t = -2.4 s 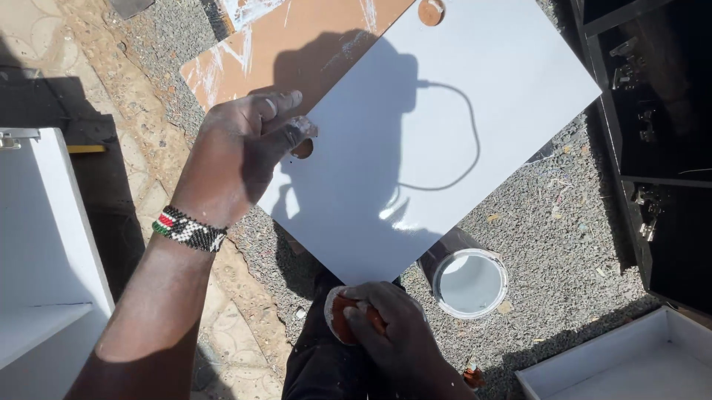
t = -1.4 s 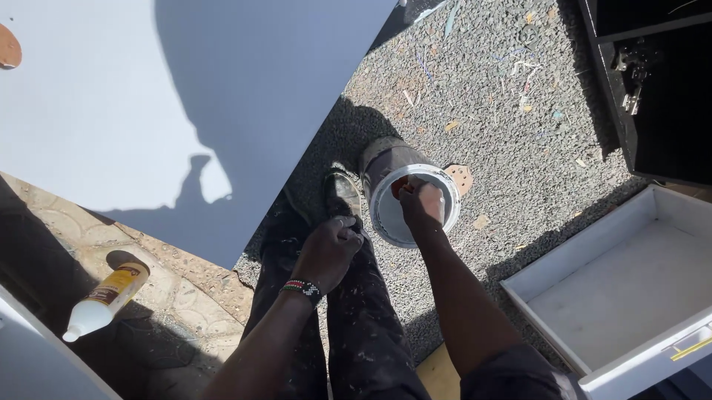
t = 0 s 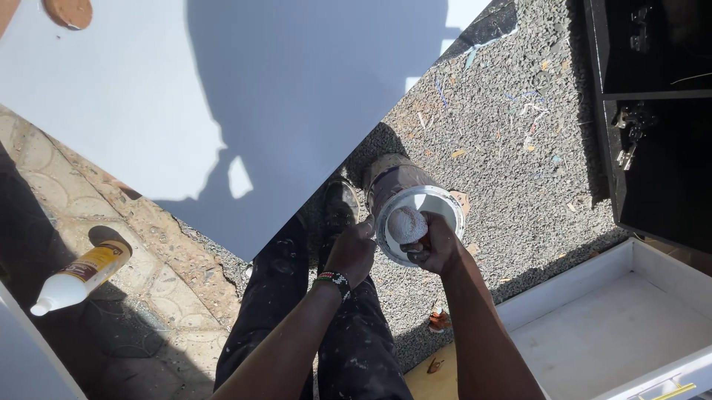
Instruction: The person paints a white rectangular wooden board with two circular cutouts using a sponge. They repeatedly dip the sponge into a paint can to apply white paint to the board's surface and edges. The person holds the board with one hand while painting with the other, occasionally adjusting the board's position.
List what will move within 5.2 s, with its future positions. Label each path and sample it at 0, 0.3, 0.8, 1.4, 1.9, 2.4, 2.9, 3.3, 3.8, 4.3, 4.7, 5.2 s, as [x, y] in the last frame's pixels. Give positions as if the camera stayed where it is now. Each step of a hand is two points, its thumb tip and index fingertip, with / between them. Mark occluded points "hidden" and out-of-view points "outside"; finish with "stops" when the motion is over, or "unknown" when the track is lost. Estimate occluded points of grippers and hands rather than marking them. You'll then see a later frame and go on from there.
orange paint-soaked sponge pad: [407, 226] [506, 195] outside [165, 29] outside outside outside outside [69, 3] outside outside outside
left hand: [376, 239]/[383, 228] [398, 288]/[400, 299] outside outside outside outside outside outside outside outside outside outside
right hand: [414, 221]/[414, 228] [528, 193]/[486, 191] outside [141, 20]/[172, 19] outside outside outside outside [82, 34]/[64, 10] outside outside outside

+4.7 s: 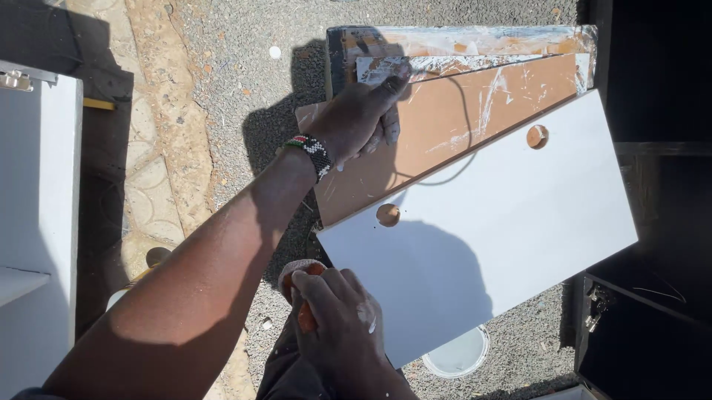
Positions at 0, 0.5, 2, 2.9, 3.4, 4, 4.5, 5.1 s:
orange paint-soaked sponge pad: [300, 282] [259, 308] [448, 328] [440, 344] [444, 347] [446, 346] [449, 326] [442, 341]
left hand: [404, 71]/[386, 135] [131, 247]/[194, 289] [424, 369]/[414, 354] [422, 358]/[421, 340] [420, 354]/[419, 335] [424, 349]/[417, 334] [422, 349]/[412, 333] [424, 347]/[421, 336]
right hand: [299, 294]/[294, 285] [263, 315]/[255, 312] [444, 331]/[446, 323] [443, 345]/[444, 343] [454, 347]/[454, 351] [454, 348]/[449, 347] [448, 330]/[452, 320] [453, 340]/[450, 341]

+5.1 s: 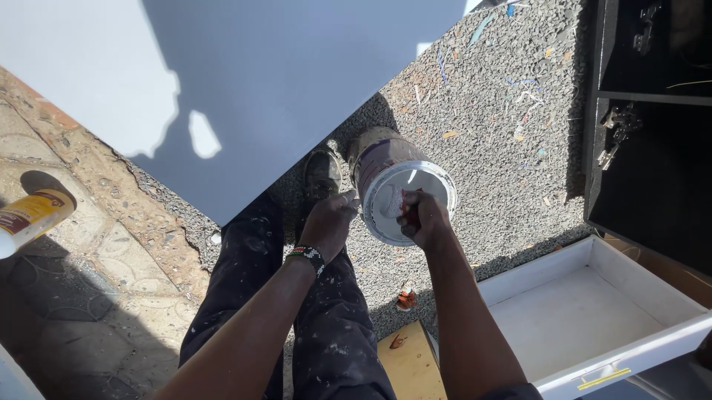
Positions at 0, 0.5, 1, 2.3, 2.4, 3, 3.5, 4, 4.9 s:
orange paint-soaked sponge pad: [394, 203] [392, 214] [423, 198] outside outside outside outside outside outside
left hand: [359, 211]/[360, 201] [363, 205]/[364, 206] [321, 211]/[321, 198] unknown
right hand: [407, 200]/[404, 201] [402, 211]/[405, 212] [438, 199]/[433, 208] outside outside outside outside outside outside

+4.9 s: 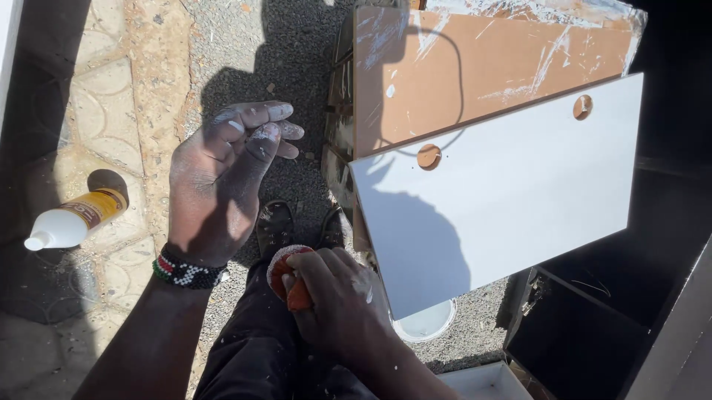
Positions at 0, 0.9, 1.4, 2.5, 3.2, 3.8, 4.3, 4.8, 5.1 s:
orange paint-soaked sponge pad: [291, 274] [335, 238] [406, 382] [417, 289] [412, 311] [425, 322] [415, 316] [411, 313] [424, 319]
left hand: [272, 135]/[275, 122] [223, 281]/[244, 256] [337, 345]/[343, 324] [410, 320]/[401, 311] [393, 317]/[390, 304] [387, 318]/[382, 301] [391, 315]/[391, 306] [393, 316]/[393, 304] [397, 319]/[395, 307]
right hand: [289, 283]/[292, 270] [362, 230]/[367, 242] [410, 381]/[409, 366] [414, 293]/[416, 284] [418, 309]/[418, 307] [432, 319]/[436, 323] [424, 314]/[426, 318] [419, 312]/[420, 316] [432, 319]/[432, 322]

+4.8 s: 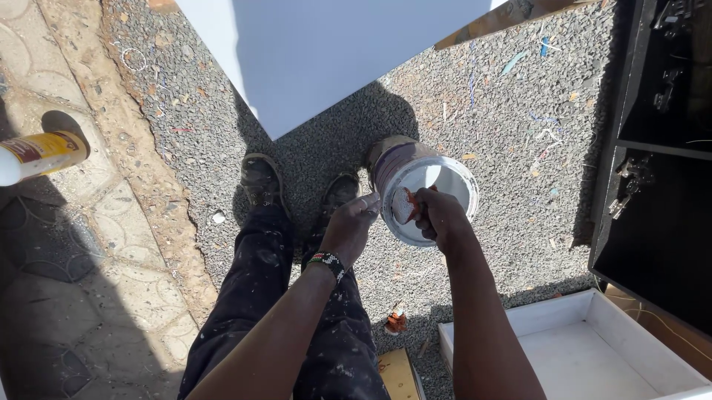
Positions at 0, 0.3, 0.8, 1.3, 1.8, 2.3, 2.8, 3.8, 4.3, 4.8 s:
orange paint-soaked sponge pad: [406, 204] [420, 205] [404, 206] [416, 184] [414, 187] [407, 212] [415, 213] [535, 29] outside outside
left hand: [380, 210]/[383, 198] [380, 208]/[382, 199] [374, 202]/[376, 189] [373, 204]/[374, 195] [371, 204]/[371, 198] [378, 212]/[382, 203] [377, 207]/[381, 198] outside outside outside
right hand: [417, 201]/[419, 206] [432, 203]/[433, 207] [414, 208]/[411, 207] [414, 190]/[423, 179] [413, 190]/[411, 184] [413, 213]/[414, 202] [426, 207]/[431, 206] [591, 7]/[538, 29] outside outside

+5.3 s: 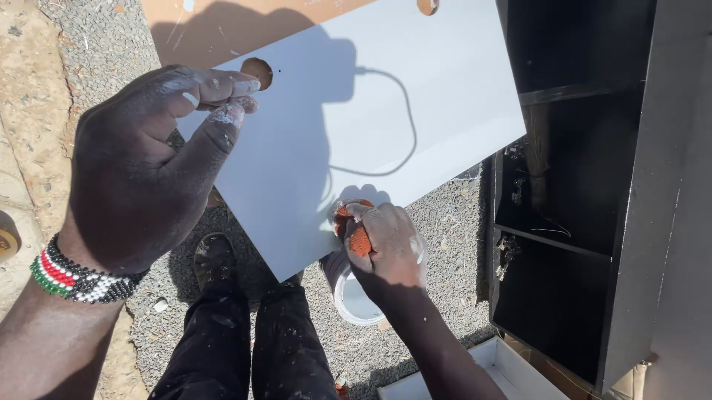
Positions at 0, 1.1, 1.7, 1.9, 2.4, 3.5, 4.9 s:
orange paint-soaked sponge pad: [352, 222] [515, 106] [520, 83] [483, 95] [223, 324] [364, 276] [480, 264]
left hand: [227, 111]/[247, 102] [217, 82]/[235, 68] [210, 79]/[235, 63] [190, 97]/[215, 75] [249, 266]/[279, 241] [332, 304]/[326, 294] [369, 282]/[390, 271]
right hand: [335, 241]/[352, 208] [528, 97]/[520, 94] [536, 76]/[527, 78] [498, 84]/[496, 89] [229, 325]/[233, 300] [365, 273]/[368, 272] [497, 266]/[477, 252]

